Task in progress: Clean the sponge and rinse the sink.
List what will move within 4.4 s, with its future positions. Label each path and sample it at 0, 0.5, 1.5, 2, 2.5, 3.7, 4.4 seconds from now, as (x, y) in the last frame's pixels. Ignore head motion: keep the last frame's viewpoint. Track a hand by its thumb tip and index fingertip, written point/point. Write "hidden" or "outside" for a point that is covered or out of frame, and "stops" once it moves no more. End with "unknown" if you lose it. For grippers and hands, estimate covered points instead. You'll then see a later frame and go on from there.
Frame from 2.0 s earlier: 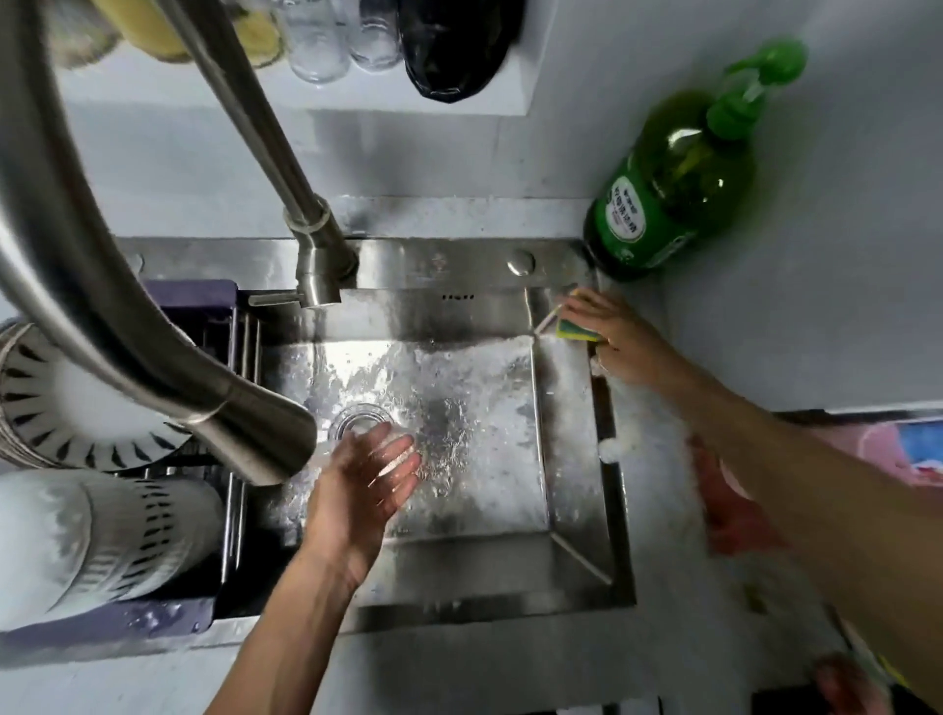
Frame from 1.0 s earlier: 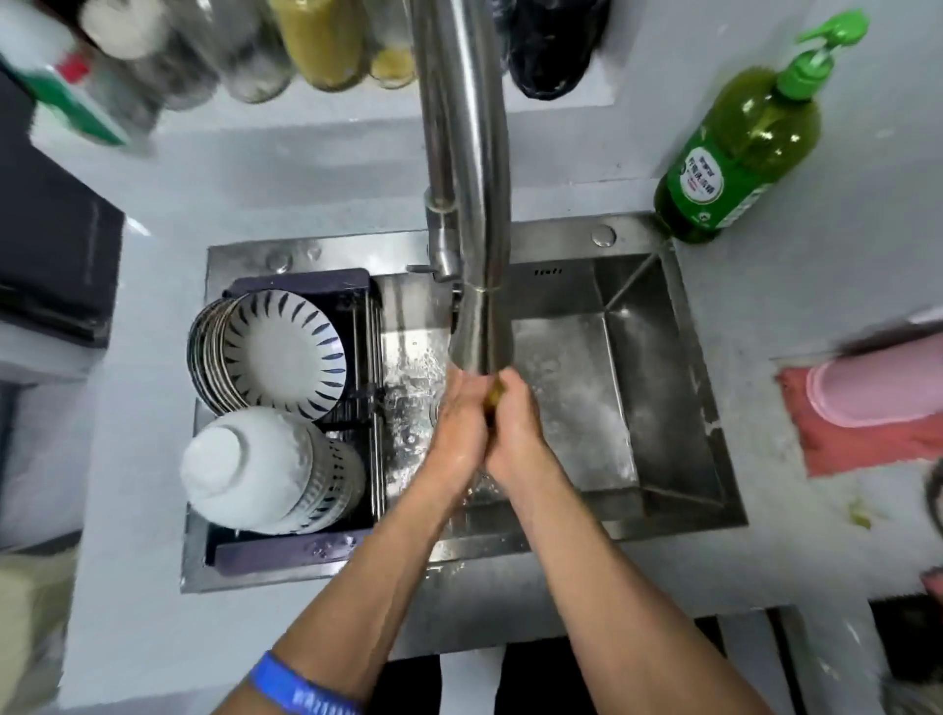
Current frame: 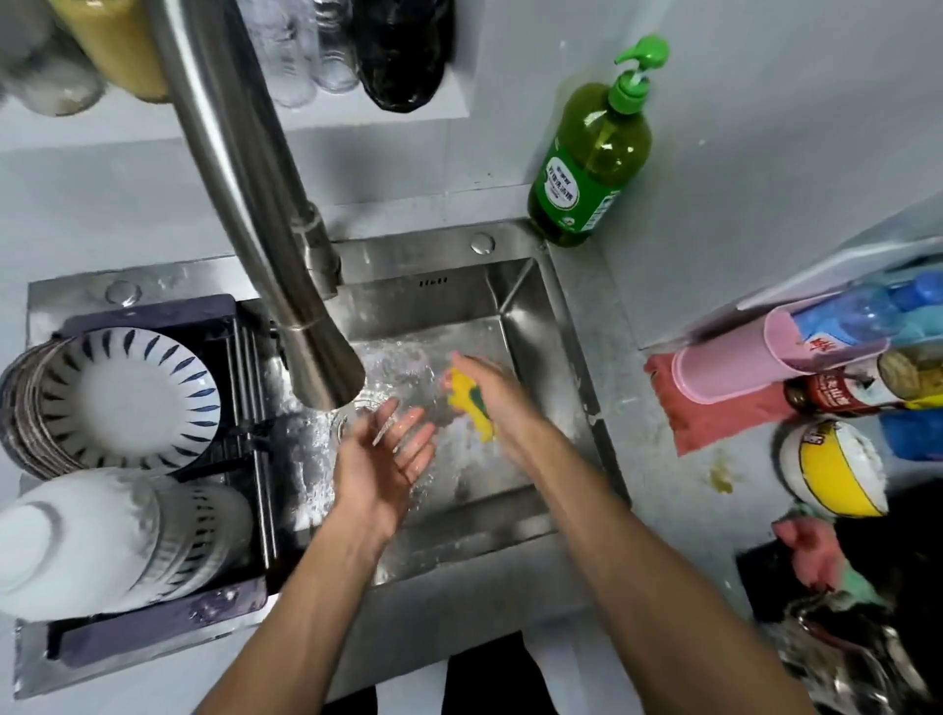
yellow and green sponge: (470, 401) (541, 280) (452, 434) (314, 375) (427, 399) (582, 358) (384, 282)
left hand: (374, 410)/(402, 404) (434, 416)/(460, 411) (370, 406)/(399, 399) (321, 397)/(351, 379) (381, 420)/(394, 403) (433, 399)/(448, 388) (366, 419)/(382, 405)
right hand: (459, 373)/(465, 367) (583, 294)/(551, 263) (474, 451)/(458, 419) (300, 413)/(307, 382) (412, 397)/(412, 413) (606, 377)/(595, 352) (413, 275)/(387, 253)

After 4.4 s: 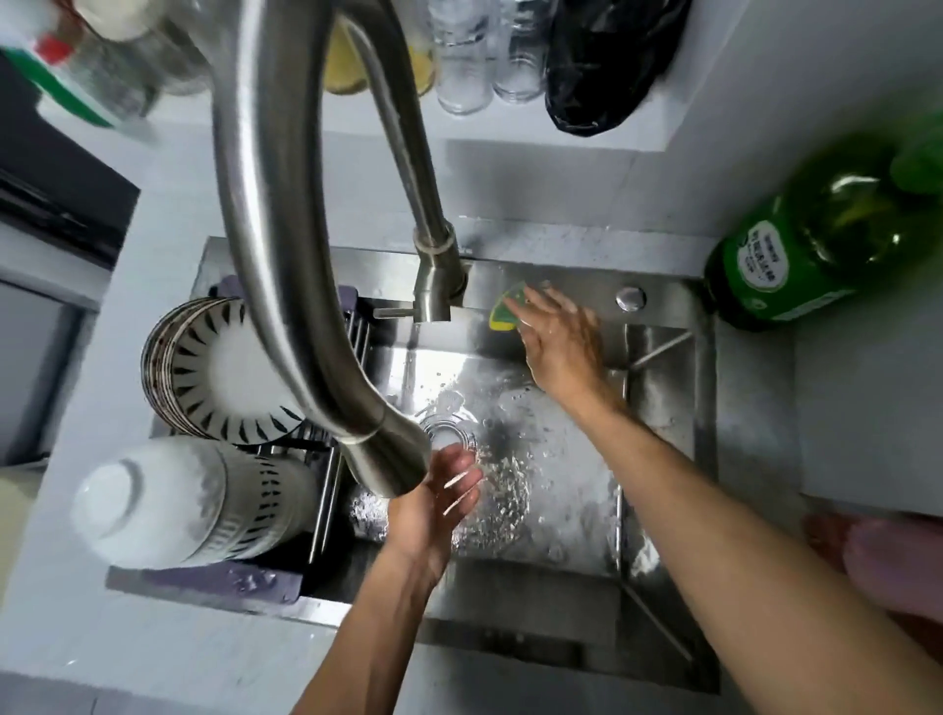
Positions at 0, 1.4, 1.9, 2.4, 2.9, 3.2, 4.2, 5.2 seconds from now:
yellow and green sponge: (508, 310) (522, 287) stops
steel pull-out faucet spray head: (383, 448) (377, 458) (282, 490) (592, 398) (629, 498) (610, 546) outside (382, 441)
left hand: (440, 459)/(460, 450) (382, 446)/(405, 454) (361, 498)/(394, 497) (443, 633)/(433, 605) (443, 625)/(436, 586) (433, 614)/(431, 587) (182, 503)/(156, 431) (288, 566)/(295, 505)
right hand: (538, 319)/(518, 287) (429, 444)/(401, 427) (346, 424)/(331, 407) (584, 394)/(577, 366) (616, 475)/(622, 463) (594, 524)/(595, 520) (49, 433)/(54, 403) (391, 446)/(386, 423)

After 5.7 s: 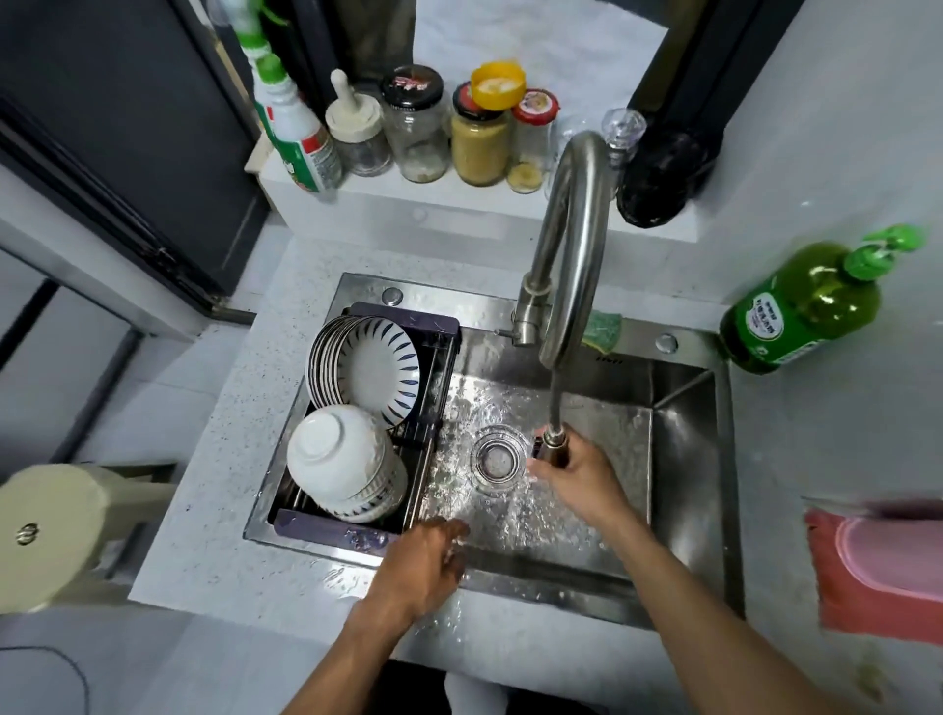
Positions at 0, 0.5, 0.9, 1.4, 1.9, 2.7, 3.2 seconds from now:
steel pull-out faucet spray head: (553, 448) (530, 391) (516, 397) (501, 377) (518, 382) (612, 432) (595, 468)
left hand: (461, 549)/(473, 530) (506, 460)/(521, 469) (531, 398)/(538, 405) (479, 428)/(499, 424) (470, 421)/(486, 414) (476, 446)/(490, 438) (471, 470)/(485, 466)
right hand: (527, 461)/(534, 443) (497, 401)/(525, 407) (506, 390)/(517, 392) (486, 386)/(487, 380) (511, 394)/(508, 387) (610, 430)/(602, 424) (576, 480)/(580, 467)

